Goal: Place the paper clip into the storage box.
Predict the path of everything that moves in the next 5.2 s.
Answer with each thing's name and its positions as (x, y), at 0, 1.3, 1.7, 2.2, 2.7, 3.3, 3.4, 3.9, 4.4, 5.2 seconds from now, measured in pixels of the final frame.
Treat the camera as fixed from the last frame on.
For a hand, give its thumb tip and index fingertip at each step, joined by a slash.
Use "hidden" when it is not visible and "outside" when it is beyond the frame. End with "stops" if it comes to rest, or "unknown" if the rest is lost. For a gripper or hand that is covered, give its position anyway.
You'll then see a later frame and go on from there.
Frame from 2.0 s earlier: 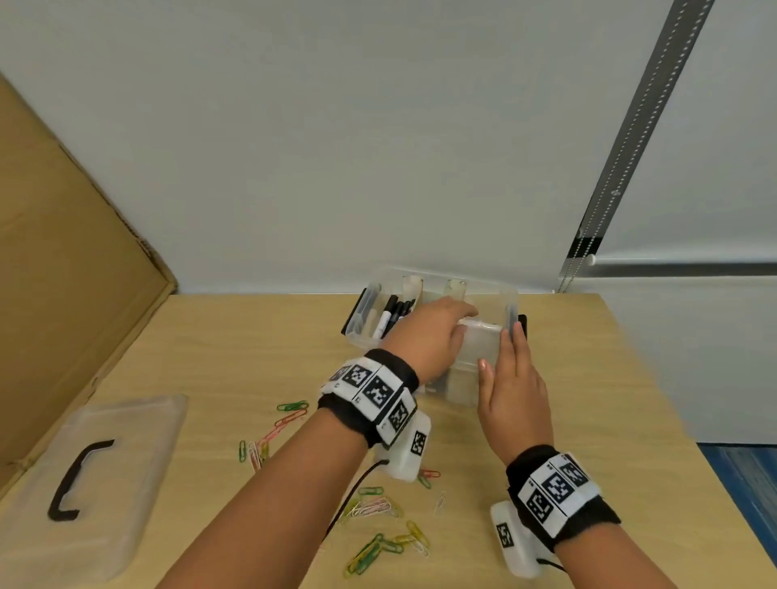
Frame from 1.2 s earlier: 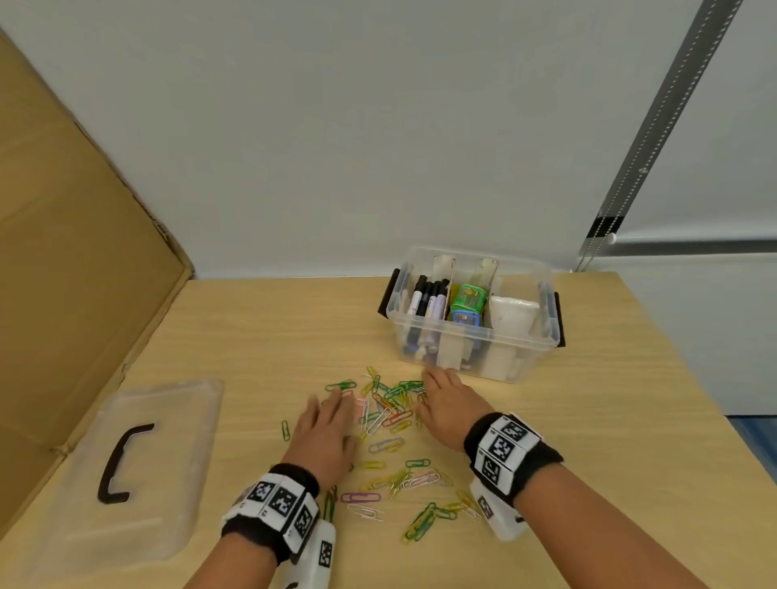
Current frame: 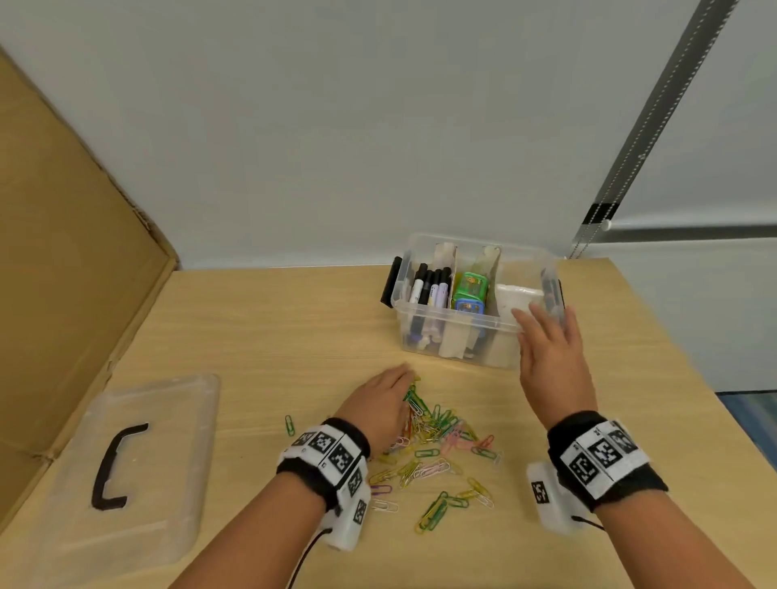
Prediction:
clear plastic storage box: (475, 302) (412, 326) stops
pile of colored paper clips: (431, 443) (404, 448) (406, 441) (396, 457) (391, 457) (392, 458) (393, 458) (435, 471) (435, 471) (426, 457)
bunch of colored paper clips: hidden hidden hidden (454, 401) (478, 308) hidden hidden hidden hidden hidden
bunch of colored paper clips: hidden hidden hidden (370, 422) (363, 427) (364, 435) (365, 435) (458, 314) (476, 318) hidden
left hand: (404, 400)/(413, 365) (389, 464)/(385, 405) (378, 439)/(389, 418) (368, 434)/(375, 413) (365, 434)/(373, 415) (368, 445)/(374, 422) (368, 447)/(375, 424) (457, 323)/(457, 301) (463, 322)/(460, 326) (395, 439)/(401, 411)
right hand: (525, 341)/(522, 313) (413, 471)/(417, 419) (437, 433)/(421, 422) (451, 400)/(435, 389) (474, 302)/(460, 293) (459, 330)/(436, 326) (459, 319)/(439, 316) (493, 339)/(495, 304) (496, 339)/(492, 306) (462, 373)/(462, 339)

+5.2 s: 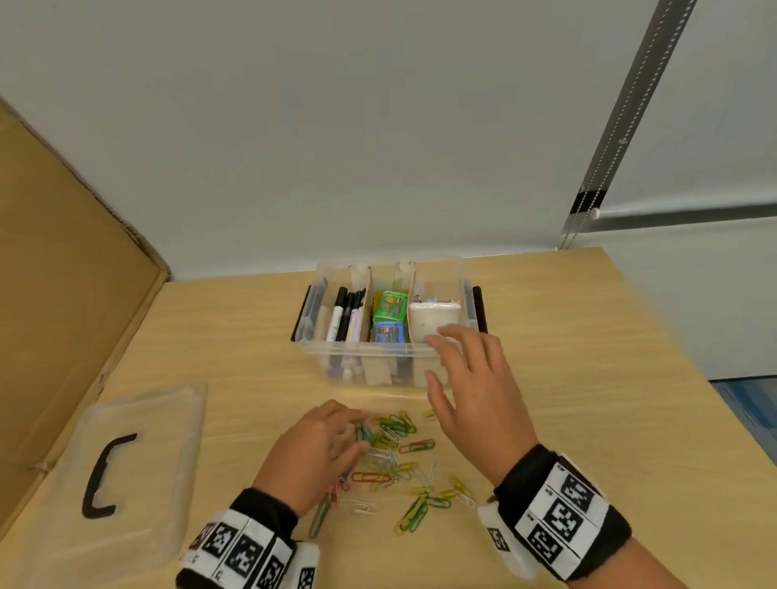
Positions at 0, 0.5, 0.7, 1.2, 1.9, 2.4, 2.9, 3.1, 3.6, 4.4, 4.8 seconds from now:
pile of colored paper clips: (388, 459) (365, 444) (360, 442) (390, 486) (390, 486) (390, 486) (390, 486) (390, 486) (351, 480) (367, 447) (388, 454)
small bunch of paper clips: hidden hidden hidden (339, 433) (336, 434) (438, 307) hidden hidden hidden hidden hidden
left hand: (371, 440)/(378, 412) (377, 460)/(382, 419) (367, 438)/(375, 423) (351, 437)/(357, 422) (347, 442)/(357, 427) (442, 308)/(447, 302) (429, 321)/(434, 308) (360, 407)/(366, 392) (338, 522)/(340, 456) (333, 455)/(345, 432) (330, 445)/(336, 434)
right hand: (431, 372)/(432, 338) (386, 453)/(387, 420) (398, 440)/(394, 426) (418, 409)/(412, 407) (431, 319)/(424, 318) (464, 364)/(458, 327) (458, 370)/(463, 325) (425, 419)/(440, 376) (386, 507)/(396, 433) (400, 441)/(385, 425) (418, 399)/(413, 401)

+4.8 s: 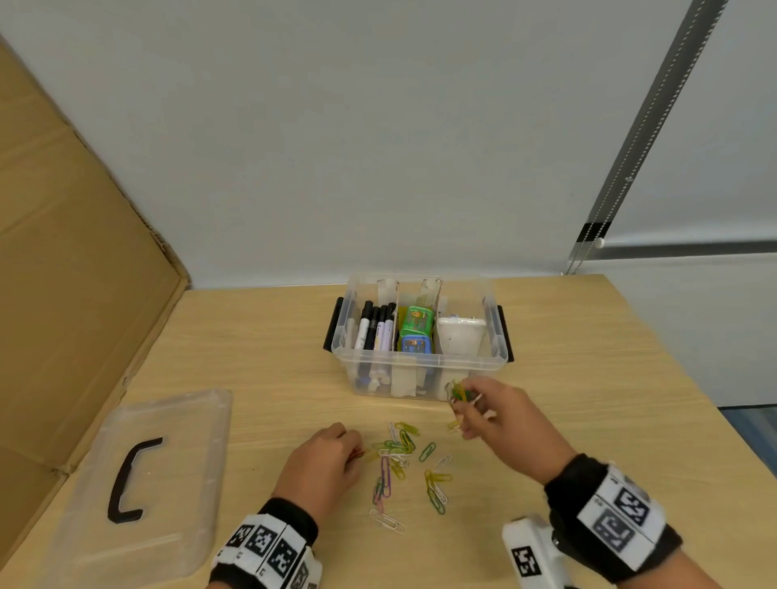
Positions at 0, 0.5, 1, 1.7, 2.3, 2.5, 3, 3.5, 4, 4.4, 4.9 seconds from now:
bunch of green and yellow paper clips: hidden hidden hidden hidden (405, 442) (408, 441) (395, 433) (369, 418) (473, 308) hidden hidden
left hand: (360, 453)/(364, 443) (359, 456)/(364, 448) (434, 401)/(442, 389) (460, 341)/(463, 329) (404, 446)/(417, 418) (405, 437)/(412, 424) (395, 435)/(401, 423) (368, 428)/(380, 423) (470, 314)/(475, 301) (453, 336)/(457, 321) (351, 477)/(357, 437)
right hand: (454, 407)/(449, 409) (453, 336)/(456, 338) (489, 378)/(491, 337) (496, 394)/(509, 355) (464, 434)/(444, 424) (462, 438)/(446, 429) (478, 435)/(471, 434) (428, 466)/(429, 457) (436, 468)/(434, 460) (467, 446)/(468, 444) (471, 334)/(452, 327)

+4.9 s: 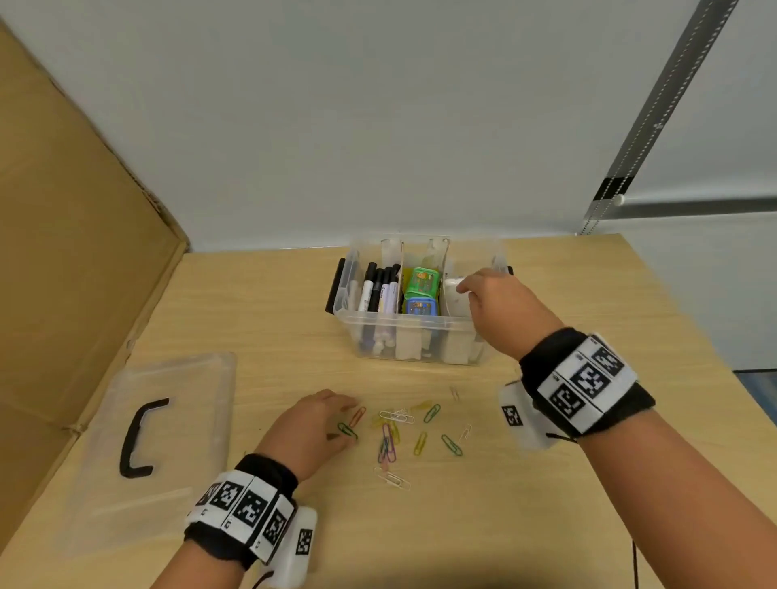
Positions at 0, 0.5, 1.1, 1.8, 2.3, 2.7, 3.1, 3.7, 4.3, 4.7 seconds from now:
pile of colored paper clips: (397, 432) (397, 432) (397, 432) (397, 432) (397, 432) (397, 432) (397, 432) (374, 430) (383, 429) (389, 429)
left hand: (356, 436)/(361, 398) (361, 431)/(367, 414) (357, 411)/(366, 406) (380, 425)/(373, 435) (382, 438)/(377, 437) (357, 432)/(370, 433) (399, 477)/(393, 465) (348, 423)/(352, 433) (389, 435)/(380, 427) (384, 437)/(378, 437)
right hand: (479, 294)/(460, 288) (446, 457)/(466, 420) (456, 428)/(445, 411) (455, 449)/(447, 444) (440, 418)/(440, 418) (419, 435)/(417, 430) (435, 408)/(433, 418) (394, 419)/(403, 418) (396, 428)/(411, 422) (436, 384)/(430, 401)

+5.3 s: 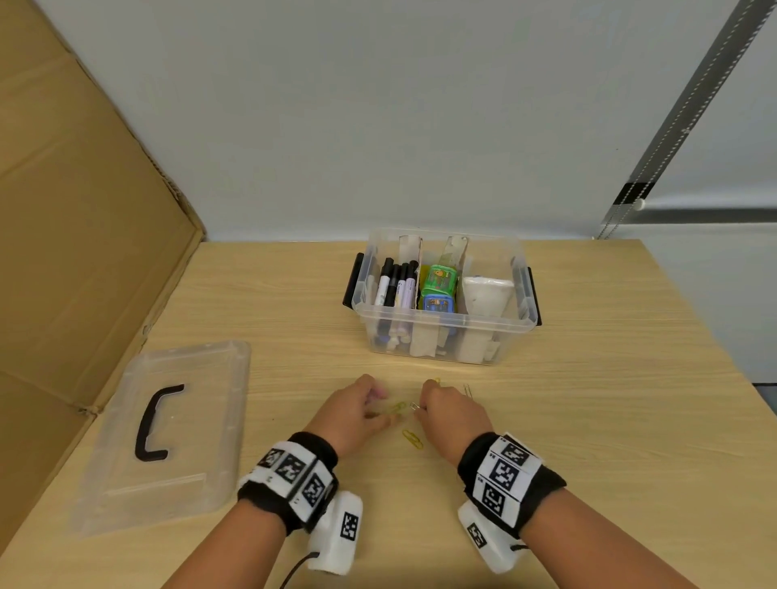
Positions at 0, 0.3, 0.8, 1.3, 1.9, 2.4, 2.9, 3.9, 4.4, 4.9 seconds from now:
left hand: (393, 410)/(385, 397) (395, 411)/(393, 399) (395, 412)/(391, 400) (375, 392)/(385, 386) (397, 406)/(393, 401) (395, 408)/(391, 412) (380, 385)/(387, 389) (405, 432)/(399, 427) (357, 408)/(356, 411) (362, 404)/(361, 410)
right hand: (421, 403)/(426, 397) (424, 408)/(427, 402) (462, 389)/(458, 402) (472, 391)/(481, 389) (467, 388)/(475, 401) (467, 393)/(459, 400) (450, 408)/(451, 408) (433, 380)/(445, 379) (445, 393)/(449, 399) (482, 287)/(481, 293)

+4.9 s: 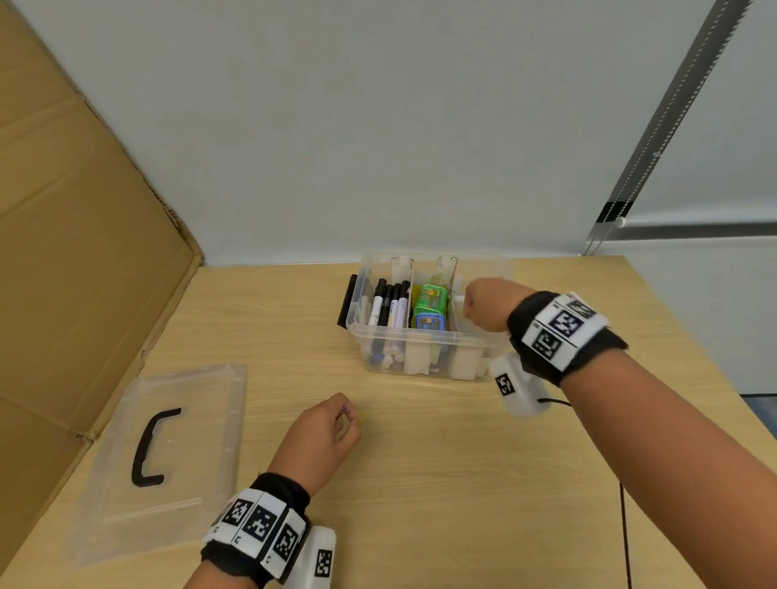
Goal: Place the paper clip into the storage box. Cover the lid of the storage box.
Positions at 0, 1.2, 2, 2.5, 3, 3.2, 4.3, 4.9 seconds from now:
clear lid with black handle: (161, 455) (161, 455) (175, 442) (194, 445) (228, 385) (289, 348) (437, 299) (435, 296)
left hand: (357, 423)/(357, 429) (495, 319)/(485, 326) (179, 422)/(149, 402) (157, 425)/(124, 401) (172, 338)/(171, 292) (248, 307)/(255, 249) (398, 298)/(367, 270) (393, 288)/(352, 267)
right hand: (471, 306)/(471, 311) (520, 329)/(513, 295) (340, 365)/(327, 345) (237, 430)/(243, 377) (262, 319)/(284, 265) (332, 273)/(338, 258) (485, 290)/(516, 267) (477, 286)/(514, 266)

